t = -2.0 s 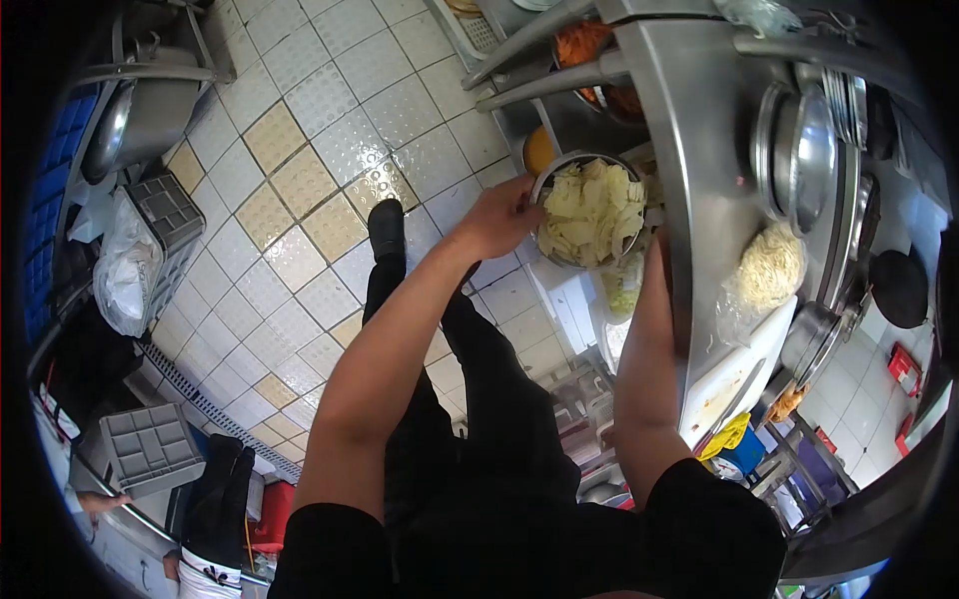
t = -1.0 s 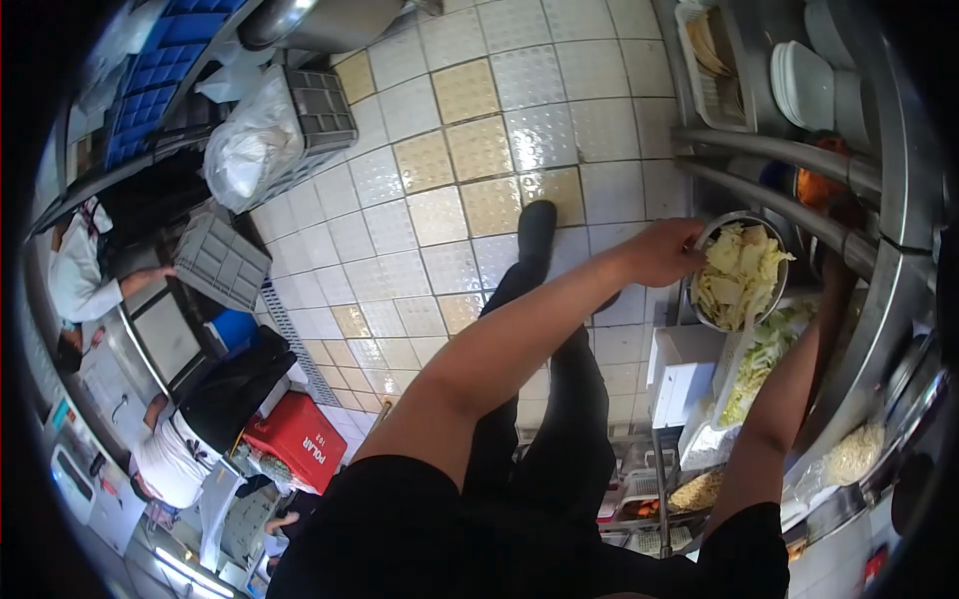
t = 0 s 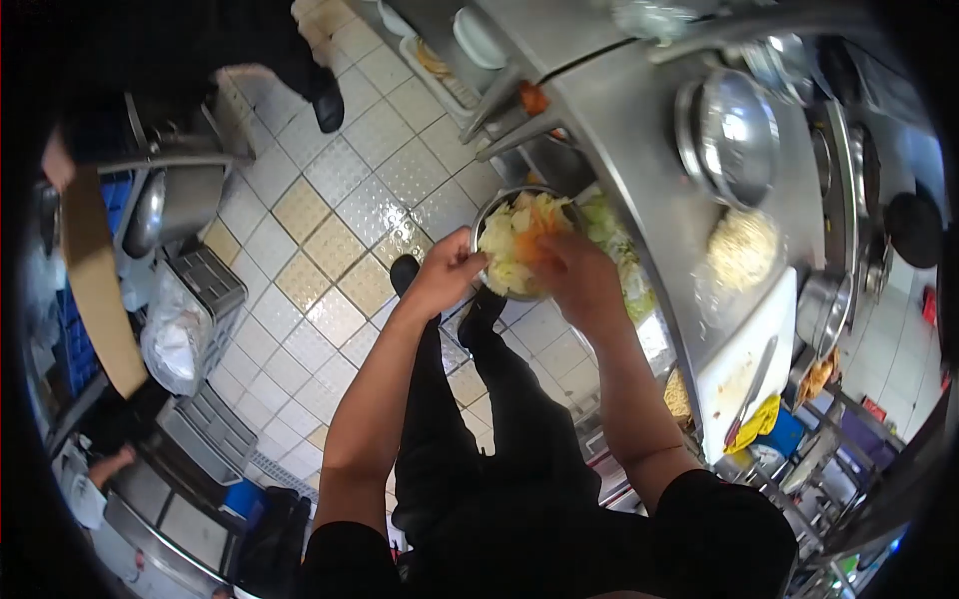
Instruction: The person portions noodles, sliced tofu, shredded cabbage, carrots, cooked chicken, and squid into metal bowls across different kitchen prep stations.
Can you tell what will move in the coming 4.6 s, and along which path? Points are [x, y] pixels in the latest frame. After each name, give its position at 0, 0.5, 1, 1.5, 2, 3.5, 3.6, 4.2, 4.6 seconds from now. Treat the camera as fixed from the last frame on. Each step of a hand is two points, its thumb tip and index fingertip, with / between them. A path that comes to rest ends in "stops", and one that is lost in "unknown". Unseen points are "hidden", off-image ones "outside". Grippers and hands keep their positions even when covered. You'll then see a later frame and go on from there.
metal bowl of chopped cabbage: [527, 243] [618, 324] [394, 189] [148, 17] hidden hidden hidden hidden hidden
handful of carrot strips: [536, 237] [629, 329] [416, 176] [162, 5] hidden hidden hidden hidden hidden
portion of noodles: [742, 249] [743, 239] [724, 226] [758, 239] stops
clear plastic noodle bag: [736, 264] [741, 242] [722, 230] [752, 250] stops
left hand: [490, 256]/[479, 261] [551, 324]/[546, 321] [326, 242]/[329, 240] [125, 67]/[131, 63] unknown
right hand: [553, 262]/[555, 237] [743, 274]/[792, 242] [729, 265]/[771, 244] [602, 88]/[611, 82] outside unknown

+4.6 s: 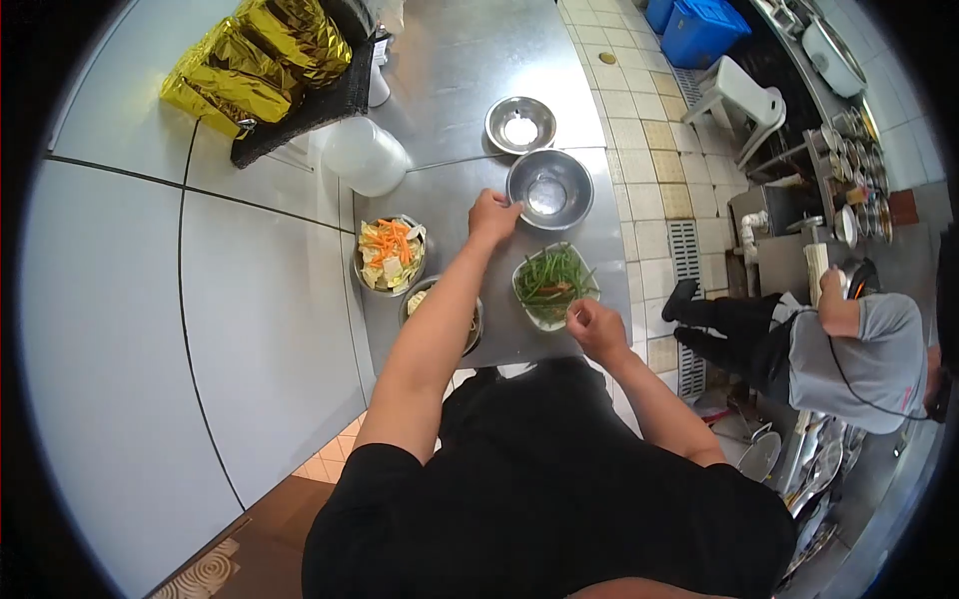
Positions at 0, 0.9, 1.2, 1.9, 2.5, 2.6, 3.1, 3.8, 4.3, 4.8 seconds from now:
deep metal mixing bowl: [548, 190] [459, 227] [422, 336] [433, 541] outside outside outside outside outside outside
small shallow metal bowl: [520, 126] [466, 200] [432, 330] [434, 534] [432, 597] outside outside outside outside outside
white dish of green beans: [553, 285] [553, 285] [551, 290] [478, 112] hidden hidden hidden hidden hidden hidden
left hand: [516, 205]/[504, 208] [445, 257]/[439, 256] [417, 375]/[409, 363] [461, 556]/[456, 554] outside outside outside outside outside outside
right hand: [569, 318]/[574, 315] [519, 166]/[520, 168] [577, 266]/[569, 263] [516, 131]/[504, 128] [447, 319]/[448, 301] [430, 351]/[432, 335] outside outside outside outside

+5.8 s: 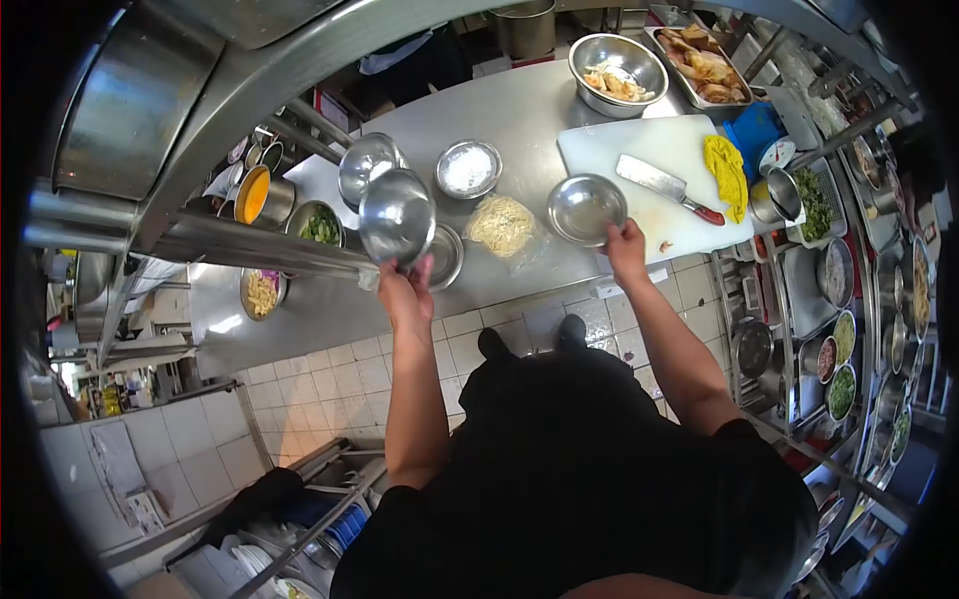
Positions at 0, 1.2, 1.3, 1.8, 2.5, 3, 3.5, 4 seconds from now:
deep metal mixing bowl: [397, 219] [504, 198] [528, 174] [564, 162] [412, 338] [438, 299] [380, 399] [403, 399]
small shallow metal bowl: [586, 210] [565, 234] [565, 234] [565, 234] [563, 232] [694, 288] hidden hidden
large metal colander: [617, 73] [610, 62] [599, 62] [609, 56] [598, 70] stops
chicken and squid pieces: [616, 84] [609, 82] [598, 82] [567, 163] [417, 332] [435, 293] [380, 389] [404, 388]
small shiny metal dish: [468, 169] [468, 169] [468, 169] [468, 169] [468, 169] [468, 169] [468, 169] [504, 169]
left hand: [390, 261]/[396, 252] [484, 219]/[485, 227] [507, 194]/[508, 200] [542, 185]/[543, 184] [400, 373]/[396, 360] [404, 336]/[402, 318] [380, 436]/[373, 422] [396, 433]/[390, 414]
right hand: [610, 222]/[610, 231] [659, 77]/[662, 75] [653, 77]/[658, 80] [662, 76]/[667, 72] [591, 221]/[601, 214] [690, 305]/[697, 302] [498, 185]/[508, 189] [542, 180]/[543, 186]

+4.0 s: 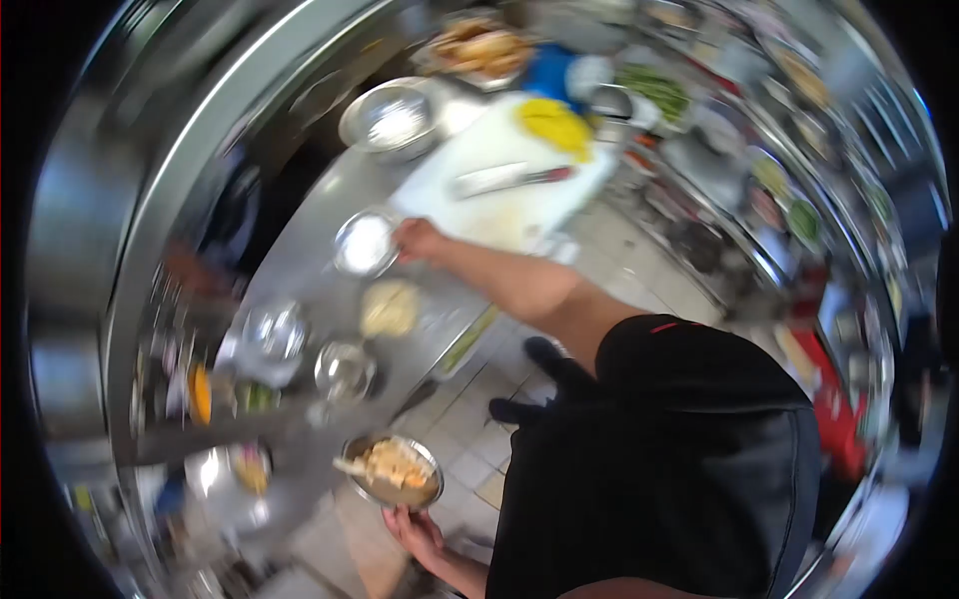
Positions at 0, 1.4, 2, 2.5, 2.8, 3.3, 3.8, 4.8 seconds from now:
deep metal noodle bowl: hidden hidden hidden [218, 583] [218, 583] [218, 583] [219, 579] [200, 550]
deep metal mixing bowl: [393, 470] [414, 450] [368, 564] outside outside outside [228, 588] [226, 585]
chicken and squid pieces: [393, 463] [414, 448] [370, 570] outside outside outside [226, 588] [225, 585]
left hand: [402, 501]/[390, 489] [423, 490]/[418, 482] [378, 578]/[384, 582] outside outside outside [237, 594]/[238, 592] [232, 588]/[235, 587]
right hand: [402, 234]/[406, 238] [531, 342]/[538, 345] [347, 579]/[331, 569] [227, 581]/[218, 578] [192, 578]/[182, 568] [212, 552]/[212, 550] [217, 572]/[218, 568] [221, 580]/[223, 577]

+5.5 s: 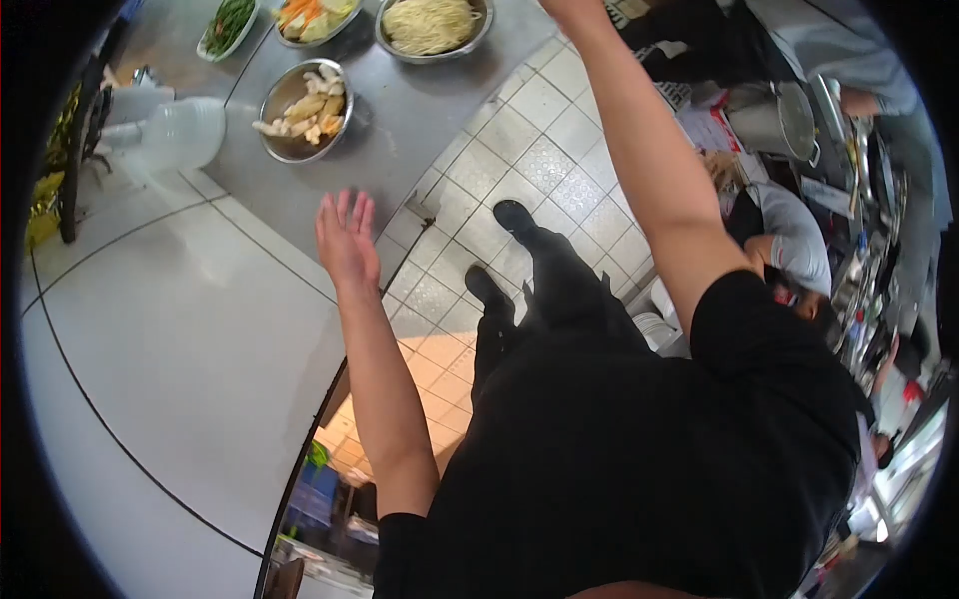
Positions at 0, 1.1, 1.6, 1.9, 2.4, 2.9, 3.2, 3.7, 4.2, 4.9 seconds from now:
deep metal noodle bowl: [433, 22] [433, 22] [433, 22] [433, 22] [433, 22] [433, 22] [433, 22] [433, 22] [405, 9] [453, 253]
round white plate: hidden hidden [678, 409] [671, 413] [656, 423] [639, 432] [638, 419] [633, 373] [640, 97] [480, 1]
left hand: [327, 203]/[332, 197] [772, 518]/[794, 507] [768, 489]/[785, 486] unknown
right hand: outside [633, 456]/[628, 451] [660, 411]/[655, 409] unknown

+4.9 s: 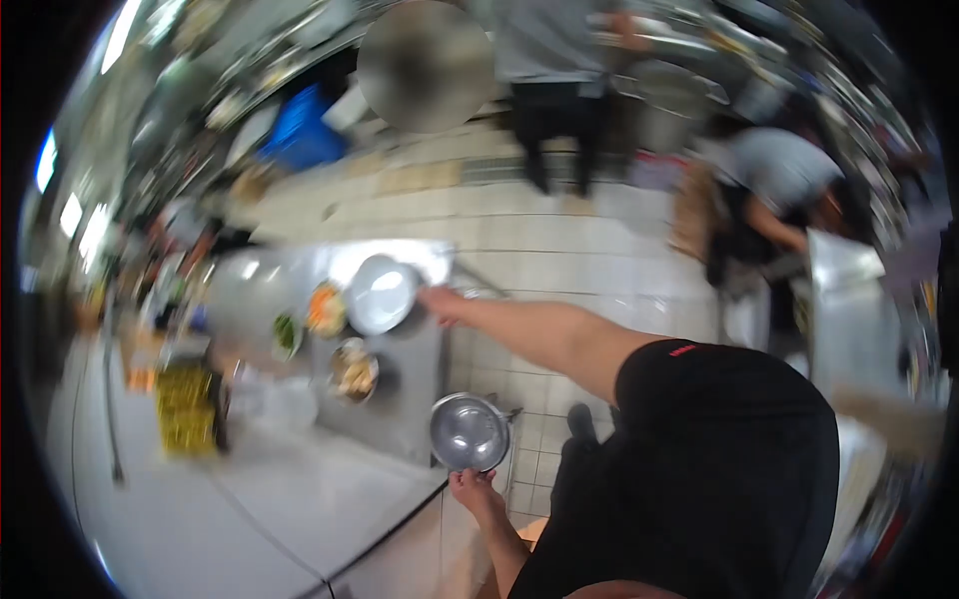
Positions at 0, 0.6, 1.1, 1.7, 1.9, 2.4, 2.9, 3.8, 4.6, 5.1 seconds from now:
deep metal noodle bowl: [469, 433] [738, 497] [862, 539] hidden hidden hidden hidden hidden hidden hidden
round white plate: [381, 294] [453, 400] hidden hidden hidden hidden hidden hidden hidden hidden
left hand: [474, 468]/[469, 469] [656, 425]/[657, 421] [826, 477]/[825, 475] [907, 443]/[906, 441] [917, 443]/[916, 441] unknown
right hand: [420, 295]/[429, 301] [713, 444]/[718, 445] [834, 518]/[828, 523] unknown

